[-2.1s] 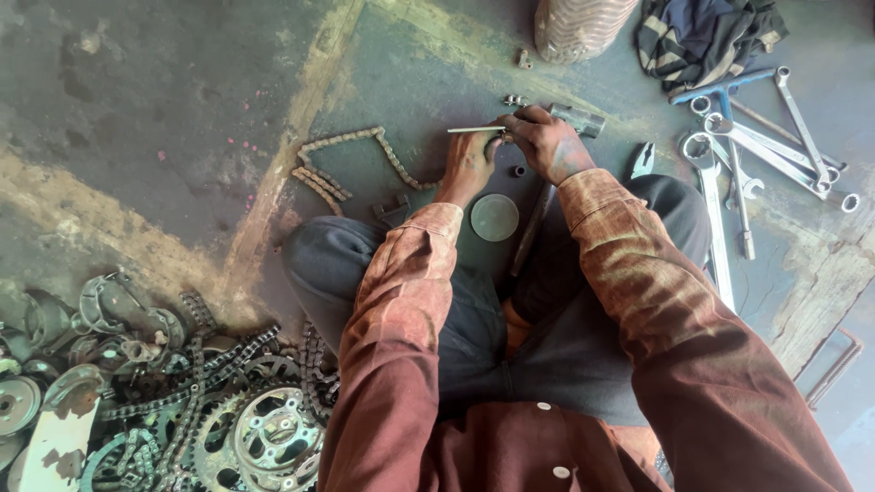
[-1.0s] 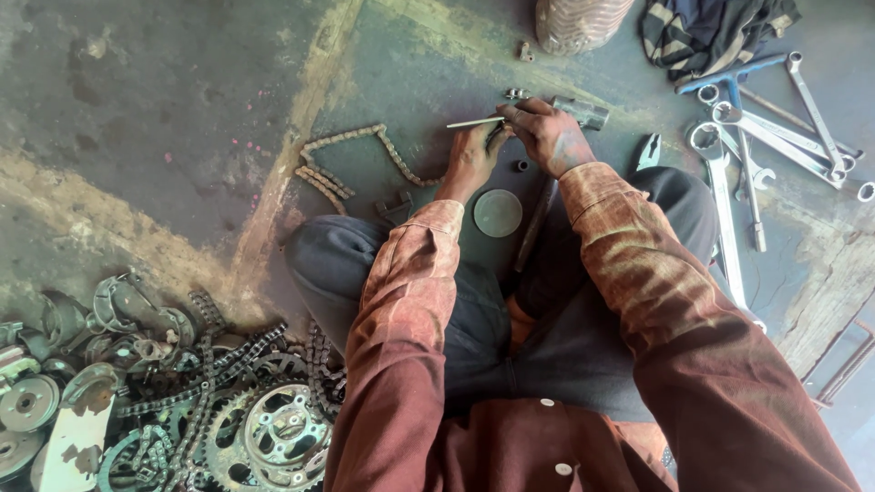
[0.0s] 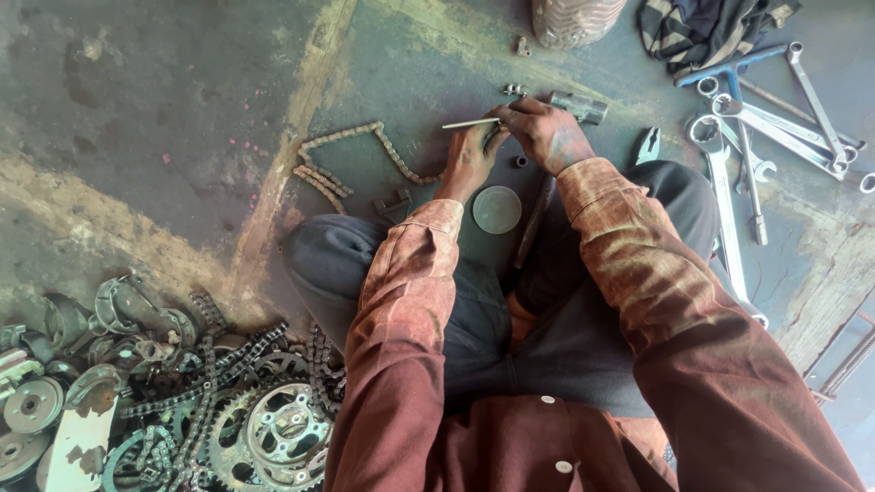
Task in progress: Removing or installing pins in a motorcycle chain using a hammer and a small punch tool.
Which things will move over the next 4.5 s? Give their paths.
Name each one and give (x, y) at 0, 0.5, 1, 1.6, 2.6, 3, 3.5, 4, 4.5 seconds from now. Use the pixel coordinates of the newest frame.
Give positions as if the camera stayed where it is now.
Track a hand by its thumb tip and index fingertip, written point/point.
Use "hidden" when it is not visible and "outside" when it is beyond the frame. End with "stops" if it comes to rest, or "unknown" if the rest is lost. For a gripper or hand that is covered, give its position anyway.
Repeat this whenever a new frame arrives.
metal hammer: (544, 194) (544, 194) (544, 194) (544, 194) (544, 194) (554, 171) (594, 166) (546, 178) (528, 177)
right hand: (510, 127)/(494, 110) (509, 127)/(493, 109) (509, 129)/(494, 110) (511, 128)/(496, 108) (513, 124)/(521, 100) (541, 161)/(574, 150) (576, 132)/(571, 137) (524, 177)/(546, 132) (507, 174)/(530, 129)

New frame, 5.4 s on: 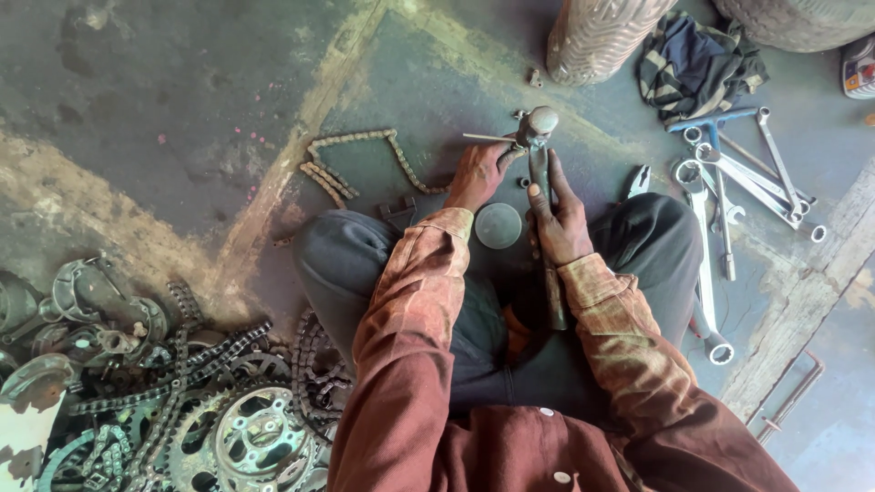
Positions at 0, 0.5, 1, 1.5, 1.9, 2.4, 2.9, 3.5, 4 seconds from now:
small punch tool with thin metal handle: (496, 138) (496, 139) (499, 134) (474, 127) (481, 129) (483, 130) (486, 131) (493, 133) (500, 132)
metal hammer: (541, 198) (559, 196) (569, 195) (574, 222) (570, 216) (568, 218) (568, 218) (570, 217) (569, 203)
left hand: (521, 150)/(517, 139) (515, 152)/(512, 138) (512, 151)/(501, 131) (504, 137)/(500, 123) (508, 141)/(501, 124) (512, 144)/(507, 128) (513, 143)/(509, 130) (517, 146)/(515, 130) (526, 143)/(522, 130)
right hand: (530, 189)/(553, 149) (548, 186)/(573, 143) (561, 193)/(572, 153) (578, 195)/(584, 170) (575, 190)/(583, 167) (572, 190)/(582, 169) (572, 191)/(580, 171) (572, 193)/(583, 173) (553, 191)/(581, 148)

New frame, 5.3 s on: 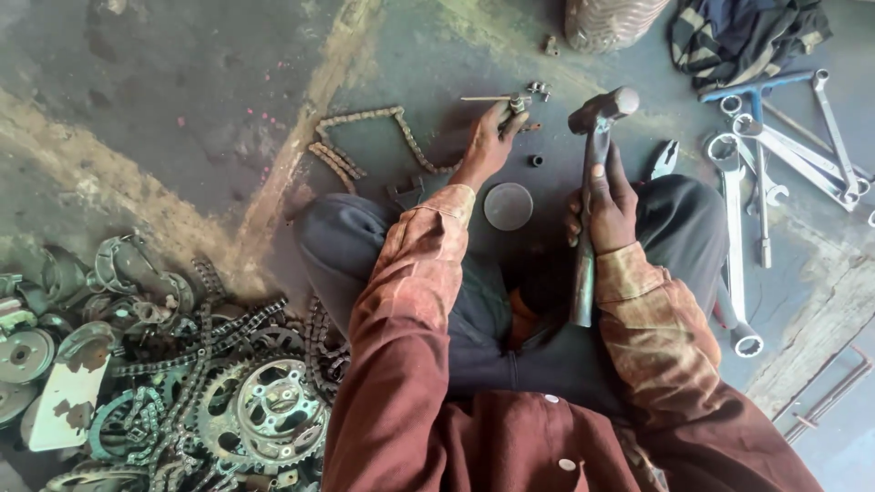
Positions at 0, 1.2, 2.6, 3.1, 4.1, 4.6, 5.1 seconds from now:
small punch tool with thin metal handle: (496, 98) (506, 107) (503, 111) (505, 110) (496, 121) stops
metal hammer: (592, 191) (557, 184) (593, 189) (584, 195) (569, 206) (562, 186) (558, 193)
left hand: (526, 116)/(520, 104) (534, 124)/(531, 106) (537, 125)/(527, 109) (540, 123)/(528, 105) (533, 131)/(523, 115) stops
right hand: (598, 166)/(608, 136) (545, 167)/(569, 124) (589, 179)/(606, 130) (804, 140)/(781, 149) (555, 190)/(563, 165) (546, 182)/(574, 133) (543, 185)/(570, 138)

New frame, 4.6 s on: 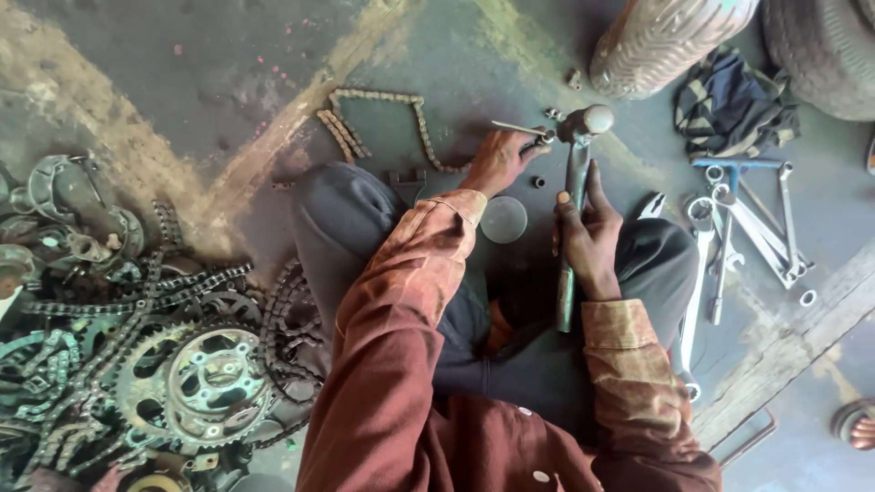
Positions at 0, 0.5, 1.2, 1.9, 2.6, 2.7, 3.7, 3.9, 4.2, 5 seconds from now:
small punch tool with thin metal handle: (524, 130) (523, 131) (526, 128) (529, 127) (540, 114) (540, 114) (539, 121) stops
left hand: (545, 151)/(541, 130) (547, 151)/(544, 130) (548, 151)/(545, 128) (547, 148)/(544, 134) (524, 162)/(514, 141) (503, 168)/(493, 152) (507, 131)/(517, 116) stops
right hand: (561, 197)/(594, 158) (557, 199)/(589, 162) (565, 194)/(596, 157) (559, 197)/(589, 160) (562, 196)/(592, 159) (565, 194)/(595, 155) (551, 199)/(601, 147) (548, 203)/(597, 155) (549, 211)/(550, 205) (550, 215)/(580, 175)

